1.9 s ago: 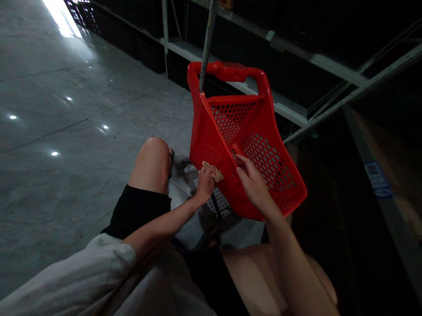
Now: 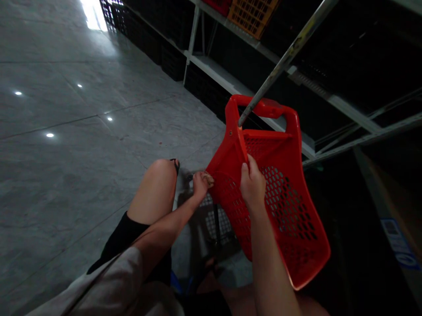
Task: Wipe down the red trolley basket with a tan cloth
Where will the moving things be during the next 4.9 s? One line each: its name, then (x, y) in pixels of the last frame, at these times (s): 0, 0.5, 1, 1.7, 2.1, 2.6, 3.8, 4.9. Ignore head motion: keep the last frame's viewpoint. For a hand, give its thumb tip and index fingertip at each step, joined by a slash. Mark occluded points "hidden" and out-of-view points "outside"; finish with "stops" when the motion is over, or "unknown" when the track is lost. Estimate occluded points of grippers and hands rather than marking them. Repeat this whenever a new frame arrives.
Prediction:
red shopping trolley: (264, 189) (266, 189) (265, 185) (275, 184) (284, 190) (269, 183) (265, 191) (269, 183)
tan cloth: (220, 163) (215, 155) (218, 152) (252, 189) (299, 234) (276, 214) (311, 271) (214, 200)
right hand: (245, 165)/(245, 155) (245, 165)/(245, 155) (248, 164)/(242, 156) (287, 199)/(274, 189) (297, 242)/(303, 230) (271, 223)/(281, 213) (298, 267)/(308, 270) (217, 205)/(221, 201)

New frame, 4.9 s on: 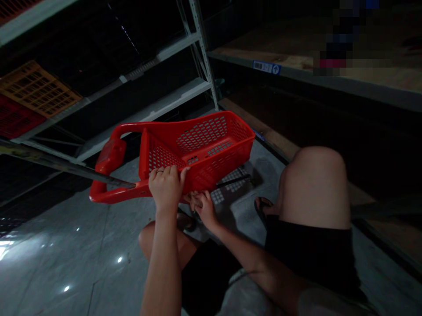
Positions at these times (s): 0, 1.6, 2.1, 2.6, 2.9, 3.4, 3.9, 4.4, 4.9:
red shopping trolley: (181, 158) (179, 157) (175, 155) (177, 157) (177, 156) (176, 158) (173, 159) (174, 154) (174, 151)
tan cloth: (194, 200) (200, 197) (175, 188) (208, 152) (169, 175) (158, 173) (211, 142) (171, 174) (200, 191)
left hand: (186, 168)/(178, 175) (176, 172)/(173, 167) (155, 178)/(159, 170) (157, 179)/(162, 167) (152, 185)/(161, 178) (141, 181)/(133, 188) (143, 178)/(135, 186) (154, 169)/(148, 177) (155, 168)/(148, 176)
right hand: (200, 198)/(196, 195) (198, 196)/(201, 196) (181, 189)/(179, 182) (209, 159)/(210, 149) (173, 183)/(170, 171) (159, 183)/(150, 173) (220, 146)/(214, 139) (168, 179)/(164, 174) (199, 194)/(198, 192)

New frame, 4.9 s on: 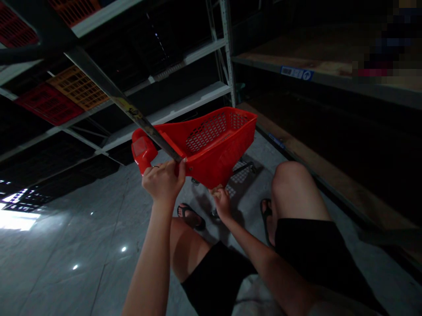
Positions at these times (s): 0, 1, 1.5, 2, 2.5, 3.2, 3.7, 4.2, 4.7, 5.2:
red shopping trolley: (201, 147) (200, 148) (182, 156) (177, 160) (180, 160) (196, 150) (195, 144) (201, 143) (201, 140) (197, 138)
tan cloth: (216, 190) (226, 157) (191, 110) (195, 119) (202, 51) (168, 150) (246, 110) (186, 146) (261, 92) (220, 129)
left hand: (183, 161)/(174, 168) (189, 159)/(182, 169) (190, 161)/(194, 151) (191, 157)/(193, 168) (213, 153)/(216, 144) (162, 160)/(165, 165) (174, 150)/(174, 163) (187, 151)/(185, 157) (186, 145)/(186, 158) (189, 143)/(190, 157)
right hand: (215, 193)/(214, 191) (228, 162)/(227, 157) (188, 123)/(195, 98) (190, 125)/(192, 116) (207, 74)/(198, 51) (174, 160)/(158, 147) (251, 120)/(244, 110) (196, 155)/(182, 144) (262, 103)/(260, 107) (221, 144)/(218, 139)

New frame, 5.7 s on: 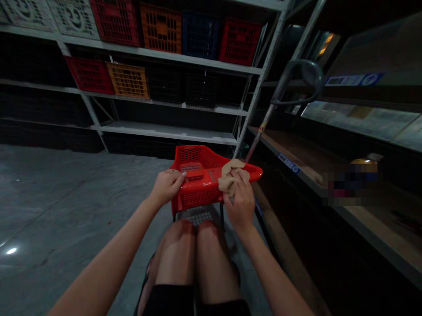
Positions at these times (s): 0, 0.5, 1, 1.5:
red shopping trolley: (203, 177) (205, 171) (198, 171) (199, 169)
tan cloth: (232, 176) (206, 179) (224, 172) (248, 159)
left hand: (185, 172)/(187, 183) (187, 170)/(190, 183) (216, 172)/(215, 179) (207, 171)/(204, 169)
right hand: (224, 188)/(227, 172) (206, 188)/(206, 172) (228, 182)/(224, 170) (250, 167)/(246, 163)

